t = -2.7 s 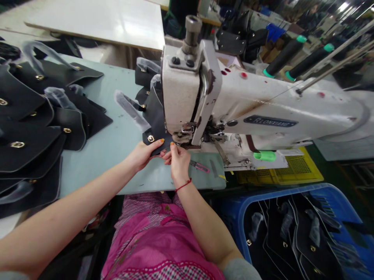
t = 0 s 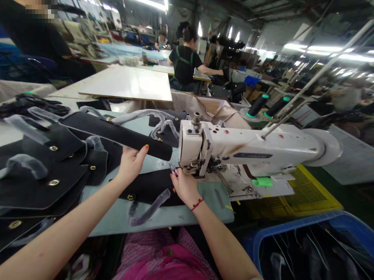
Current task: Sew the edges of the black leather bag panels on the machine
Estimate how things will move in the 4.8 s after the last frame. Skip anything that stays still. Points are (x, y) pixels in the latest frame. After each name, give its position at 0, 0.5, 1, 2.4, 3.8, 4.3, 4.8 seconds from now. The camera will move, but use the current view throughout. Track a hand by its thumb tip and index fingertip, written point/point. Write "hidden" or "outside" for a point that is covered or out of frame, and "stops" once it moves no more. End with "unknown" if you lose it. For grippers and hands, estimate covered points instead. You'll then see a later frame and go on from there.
black leather bag panel with wrapped handle: (151, 187) (151, 187) (158, 186) (160, 183) (162, 190) (162, 190) (159, 189)
black leather bag panel with wrapped handle: (120, 134) (180, 103) hidden hidden hidden hidden hidden
pink thread snips: (174, 170) (206, 199) (208, 195) stops
left hand: (146, 148)/(141, 160) (168, 115)/(166, 109) (164, 216)/(164, 197) (169, 188)/(170, 180) (168, 183)/(169, 176) stops
right hand: (174, 173)/(176, 174) (206, 204)/(205, 201) (184, 184)/(184, 193) (185, 182)/(190, 194) (187, 192)/(184, 205) stops

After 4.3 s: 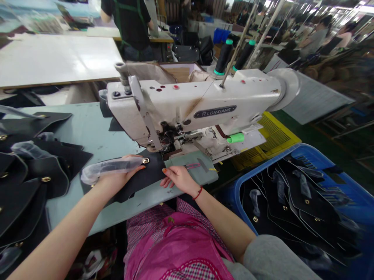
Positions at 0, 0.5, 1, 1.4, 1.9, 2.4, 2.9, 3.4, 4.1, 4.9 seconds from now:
black leather bag panel with wrapped handle: (126, 176) (124, 176) (123, 174) (125, 175) (117, 174) (120, 172) (129, 166) (130, 166) (129, 165) (129, 169)
left hand: (142, 167)/(143, 160) (143, 167)/(142, 159) (142, 167)/(144, 162) (142, 166)/(144, 163) (142, 157)/(142, 161) (143, 150)/(142, 142) (140, 164)/(138, 167) (155, 158)/(157, 162) (157, 158)/(155, 167) (157, 158)/(159, 162)
right hand: (163, 169)/(165, 180) (163, 171)/(165, 181) (164, 171)/(167, 183) (164, 171)/(168, 184) (162, 165)/(166, 178) (159, 157)/(163, 170) (157, 152)/(158, 167) (158, 153)/(159, 166) (163, 153)/(160, 163) (160, 157)/(161, 163)

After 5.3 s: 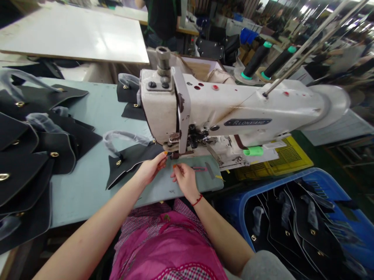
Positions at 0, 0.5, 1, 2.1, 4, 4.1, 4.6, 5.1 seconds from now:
black leather bag panel with wrapped handle: (134, 160) (132, 159) (136, 172) (148, 189) (163, 180) (160, 184) (165, 192) (166, 200)
left hand: (167, 153)/(161, 162) (167, 150)/(160, 159) (166, 151)/(166, 158) (164, 152)/(167, 141) (145, 154)/(144, 144) (148, 173)/(146, 160) (164, 174)/(163, 171) (162, 172)/(163, 174)
right hand: (174, 167)/(172, 172) (174, 182)/(171, 180) (174, 182)/(170, 181) (165, 154)/(168, 167) (172, 171)/(179, 180) (171, 175)/(174, 181) (171, 183)/(171, 177) (174, 177)/(176, 187)

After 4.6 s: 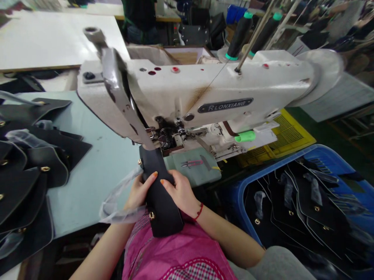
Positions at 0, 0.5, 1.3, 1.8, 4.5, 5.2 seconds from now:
black leather bag panel with wrapped handle: (160, 191) (160, 198) (158, 187) (154, 173) (138, 162) (134, 158)
left hand: (156, 172)/(157, 170) (153, 171)/(157, 173) (153, 161)/(156, 163) (150, 150)/(151, 149) (150, 145)/(151, 138) unknown
right hand: (163, 181)/(163, 175) (164, 174)/(169, 184) (161, 164)/(169, 172) (158, 153)/(165, 162) (159, 148)/(156, 159) (157, 150)/(152, 158)

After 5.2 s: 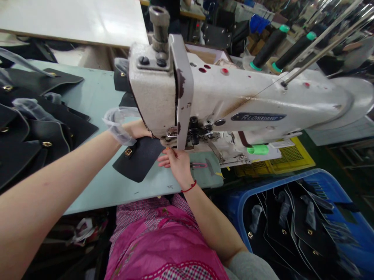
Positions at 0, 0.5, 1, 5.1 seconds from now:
right hand: (167, 146)/(161, 154) (168, 156)/(162, 163) (166, 161)/(162, 159) (341, 122)/(369, 108)

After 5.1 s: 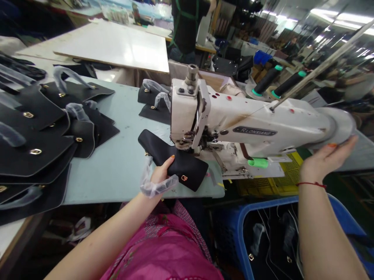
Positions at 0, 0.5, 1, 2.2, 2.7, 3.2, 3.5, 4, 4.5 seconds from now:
black leather bag panel with wrapped handle: hidden (171, 160) (172, 160) (174, 161) (172, 161) (171, 157) (169, 155) (168, 153) (164, 151)
right hand: (332, 144)/(354, 134) (323, 110)/(326, 106) (316, 112)/(317, 109) (219, 164)/(214, 159) (186, 156)/(191, 166) (186, 155)/(191, 166) (183, 155)/(182, 165) (180, 155)/(183, 167) (176, 166)/(172, 169)

